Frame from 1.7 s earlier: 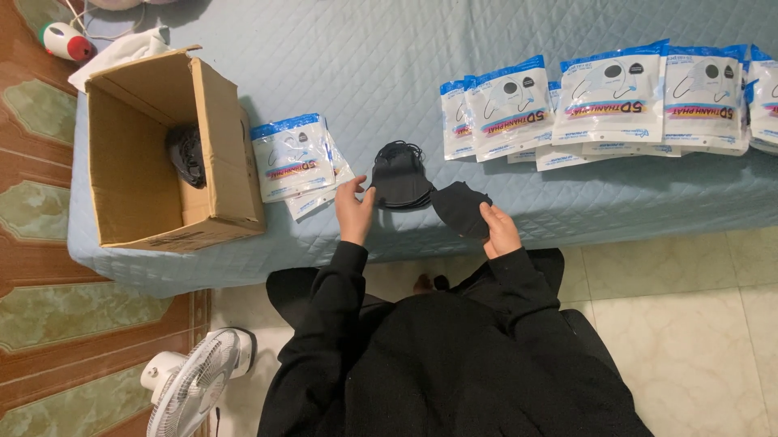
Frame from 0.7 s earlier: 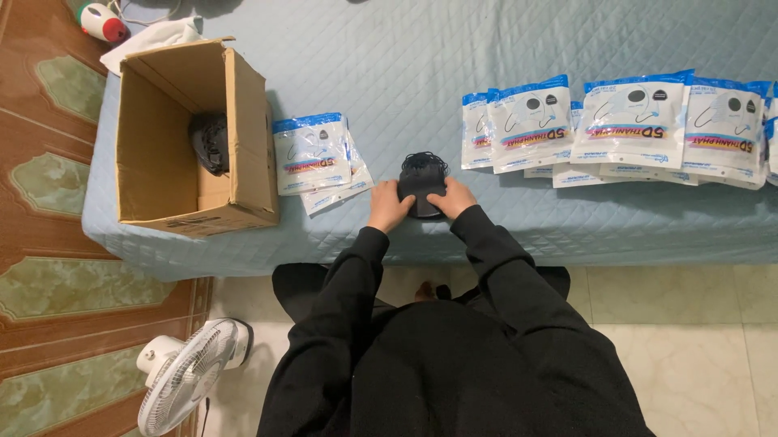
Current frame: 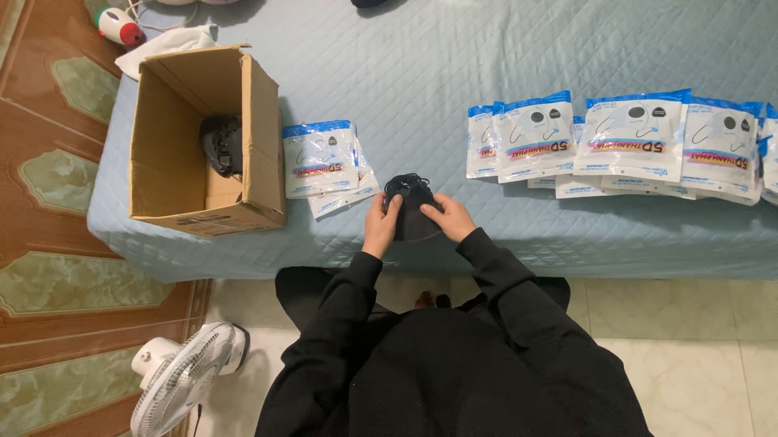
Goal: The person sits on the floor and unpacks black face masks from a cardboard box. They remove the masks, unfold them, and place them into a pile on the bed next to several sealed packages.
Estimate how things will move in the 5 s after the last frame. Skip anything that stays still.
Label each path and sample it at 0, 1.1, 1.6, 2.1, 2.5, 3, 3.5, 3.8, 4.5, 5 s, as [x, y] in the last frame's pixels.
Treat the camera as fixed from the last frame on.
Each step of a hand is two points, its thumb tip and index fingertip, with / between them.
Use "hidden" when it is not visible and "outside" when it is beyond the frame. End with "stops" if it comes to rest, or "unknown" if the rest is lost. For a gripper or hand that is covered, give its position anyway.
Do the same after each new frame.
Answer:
small stack of black face masks: [412, 210] [323, 261] [325, 259] [328, 263] [347, 250] [426, 254] [433, 256] [445, 260] hidden hidden
white and blue mask pouch: [320, 158] [320, 158] [321, 152] [319, 152] [389, 161] [450, 200] [455, 203] [461, 210] [448, 215] [446, 222]
left hand: [404, 194]/[397, 193] [348, 260]/[342, 250] [350, 260]/[344, 248] [349, 261]/[342, 251] [364, 248]/[356, 230] [423, 249]/[419, 223] [417, 235]/[411, 226] [433, 225]/[419, 219] [439, 239]/[439, 235] [445, 236]/[451, 232]
right hand: [421, 205]/[424, 207] [338, 194]/[333, 177] [336, 189]/[338, 181] [342, 172]/[348, 174] [398, 183]/[410, 189] [444, 228]/[448, 236] [435, 242]/[439, 246] [439, 249]/[441, 252] [441, 248]/[443, 248] [482, 246]/[486, 243]

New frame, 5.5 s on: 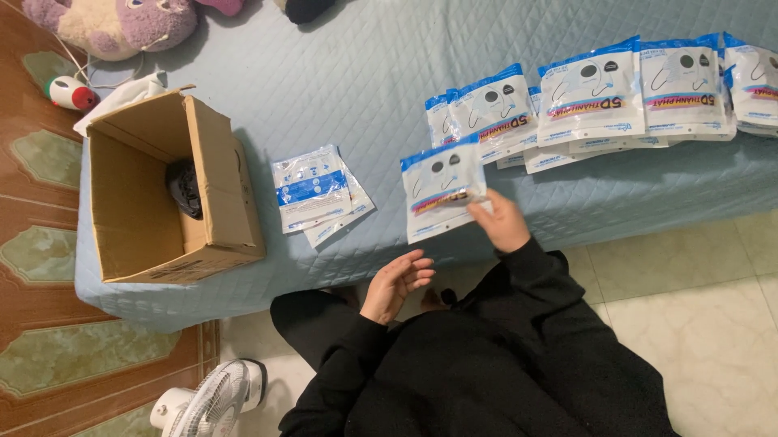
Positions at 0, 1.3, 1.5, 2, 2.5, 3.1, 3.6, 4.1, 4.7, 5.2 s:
white and blue mask pouch: [444, 187] [534, 118] stops
thick stack of black face masks: [188, 188] [188, 188] [188, 188] [188, 188] [225, 188] [201, 183] [47, 156] [219, 248] [369, 280] [402, 232]
left hand: [409, 261]/[421, 252] [333, 235]/[333, 225] [211, 220]/[209, 205] [202, 179]/[194, 157] [238, 187]/[243, 167] [215, 183]/[223, 176] [109, 162]/[96, 133] [249, 240]/[223, 214] [375, 283]/[342, 241] [390, 237]/[377, 225]
right hand: [467, 205]/[468, 199] [355, 215]/[351, 197] [362, 209]/[355, 193] [363, 206]/[353, 194] [359, 206]/[350, 194] [363, 206]/[353, 196] [366, 209]/[357, 197] [355, 219]/[361, 179] [387, 267]/[380, 257] [456, 212]/[433, 219]

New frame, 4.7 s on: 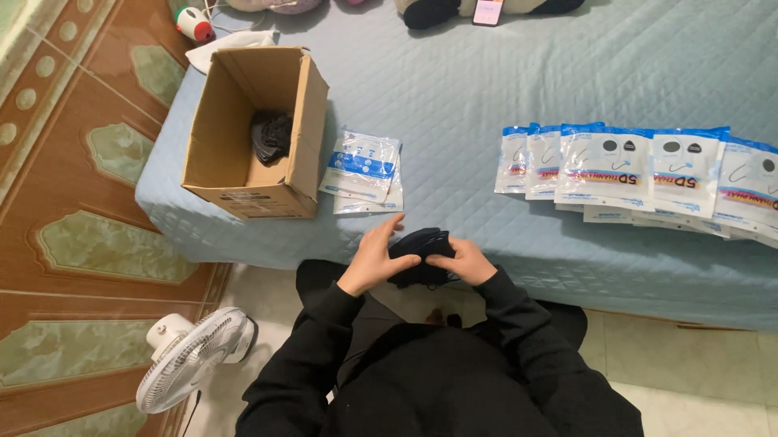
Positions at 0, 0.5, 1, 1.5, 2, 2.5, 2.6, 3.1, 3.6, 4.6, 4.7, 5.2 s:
thick stack of black face masks: [422, 255] [458, 226] [493, 229] [495, 220] [495, 219] [494, 220] [494, 219] [509, 217] [509, 220] [508, 219] [508, 219] [503, 222]
black face mask: hidden hidden hidden hidden hidden hidden [487, 215] [461, 180] [446, 205] [441, 200] stops
left hand: [423, 262]/[402, 217] [440, 230]/[430, 218] [481, 233]/[473, 223] [472, 228]/[454, 208] [470, 228]/[457, 211] [468, 229]/[459, 221] [469, 229]/[461, 221] [437, 190]/[437, 176] [423, 211]/[424, 194] [479, 222]/[472, 202] [478, 224]/[475, 208] [477, 228]/[470, 213]
right hand: [429, 257]/[425, 246] [508, 229]/[480, 231] [522, 213]/[499, 223] [516, 212]/[491, 207] [499, 220]/[490, 204] [499, 223]/[493, 207] [497, 223]/[488, 208] [513, 224]/[506, 206] [518, 222]/[508, 209] [510, 225]/[504, 207] [511, 226]/[505, 209] [507, 231]/[502, 215]

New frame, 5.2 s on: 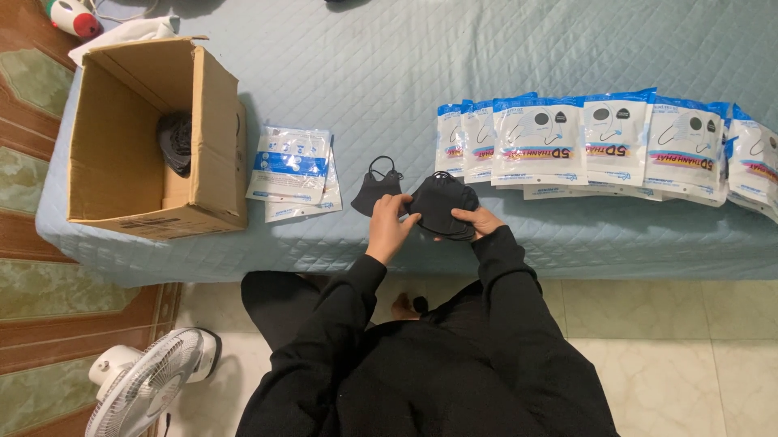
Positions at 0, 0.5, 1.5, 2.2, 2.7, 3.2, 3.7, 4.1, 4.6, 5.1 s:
black face mask: hidden [435, 204] [378, 192] [379, 193] [376, 193] [376, 193] [376, 193] [376, 193] hidden hidden
black face mask: hidden hidden hidden hidden hidden hidden [434, 203] [388, 173] [383, 195] [383, 197]
left hand: [418, 217]/[409, 202] [417, 215]/[410, 194] [362, 200]/[362, 185] [362, 197]/[358, 185] [387, 195]/[382, 183] [416, 206]/[411, 189] [402, 201]/[405, 196] [360, 183]/[363, 175] [359, 200]/[359, 188] [359, 200]/[354, 190]

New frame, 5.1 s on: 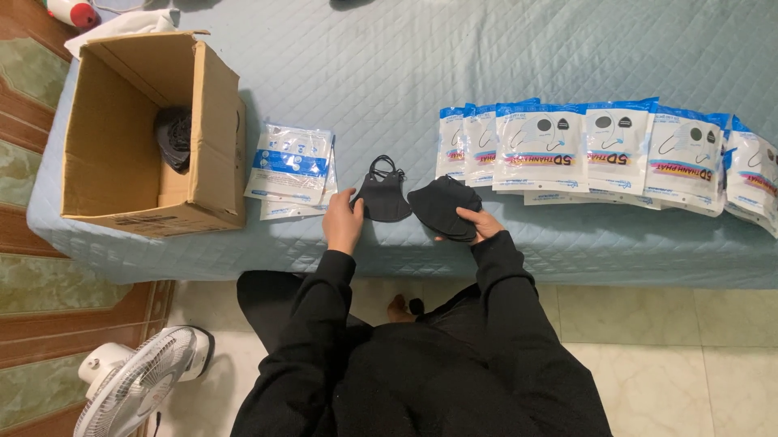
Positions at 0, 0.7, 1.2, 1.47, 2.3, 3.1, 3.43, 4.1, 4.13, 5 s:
black face mask: hidden hidden hidden [444, 207] [381, 191] [381, 198] stops
black face mask: hidden hidden hidden hidden hidden hidden hidden [443, 208] [443, 208] [391, 171]
left hand: [360, 201]/[354, 191] [419, 210]/[410, 191] [418, 211]/[410, 194] [415, 211]/[410, 200] [353, 191]/[352, 188] [356, 202]/[351, 194] [395, 201]/[390, 188] [417, 210]/[416, 199] [416, 210]/[415, 200] [360, 180]/[361, 176]

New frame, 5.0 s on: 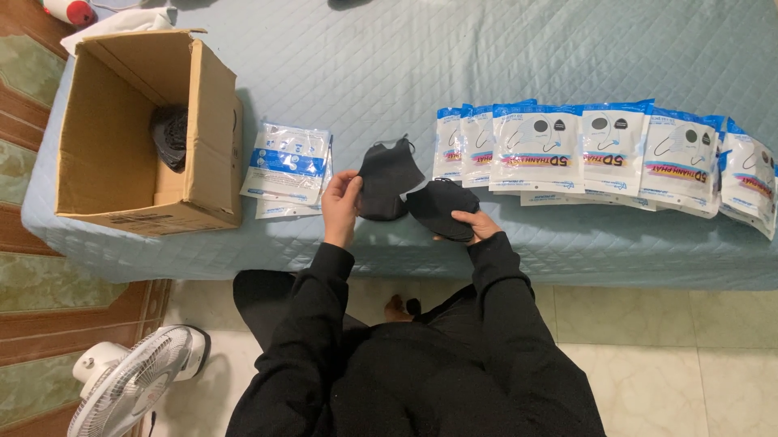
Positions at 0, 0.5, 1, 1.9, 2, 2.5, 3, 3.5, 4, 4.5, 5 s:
thick stack of black face masks: [442, 210] [445, 209] [444, 209] [443, 209] [443, 209] [444, 208] [441, 207] [441, 208] [429, 238] [431, 244] [453, 229]
black face mask: [389, 170] [377, 194] [379, 197] [375, 198] [375, 198] [375, 198] hidden hidden hidden hidden hidden
black face mask: hidden hidden hidden hidden [437, 207] [379, 170] [378, 196] [381, 196] [381, 196] [381, 196] hidden
black face mask: hidden hidden hidden hidden hidden hidden hidden hidden hidden [425, 243] [388, 194]
left hand: [358, 179]/[359, 175] [352, 199]/[353, 191] [354, 203]/[349, 193] [411, 210]/[408, 190] [406, 209]/[405, 192] [350, 182]/[349, 169] [352, 202]/[351, 190] [374, 206]/[373, 193] [396, 235]/[393, 219] [392, 233]/[396, 229] [354, 192]/[358, 187]
right hand: [448, 215]/[442, 194] [453, 210]/[445, 192] [450, 212]/[443, 192] [447, 211]/[439, 193] [449, 208]/[440, 191] [451, 206]/[441, 193] [459, 203]/[439, 196] [450, 206]/[438, 200] [429, 244]/[428, 226] [437, 245]/[434, 231] [451, 231]/[449, 222]

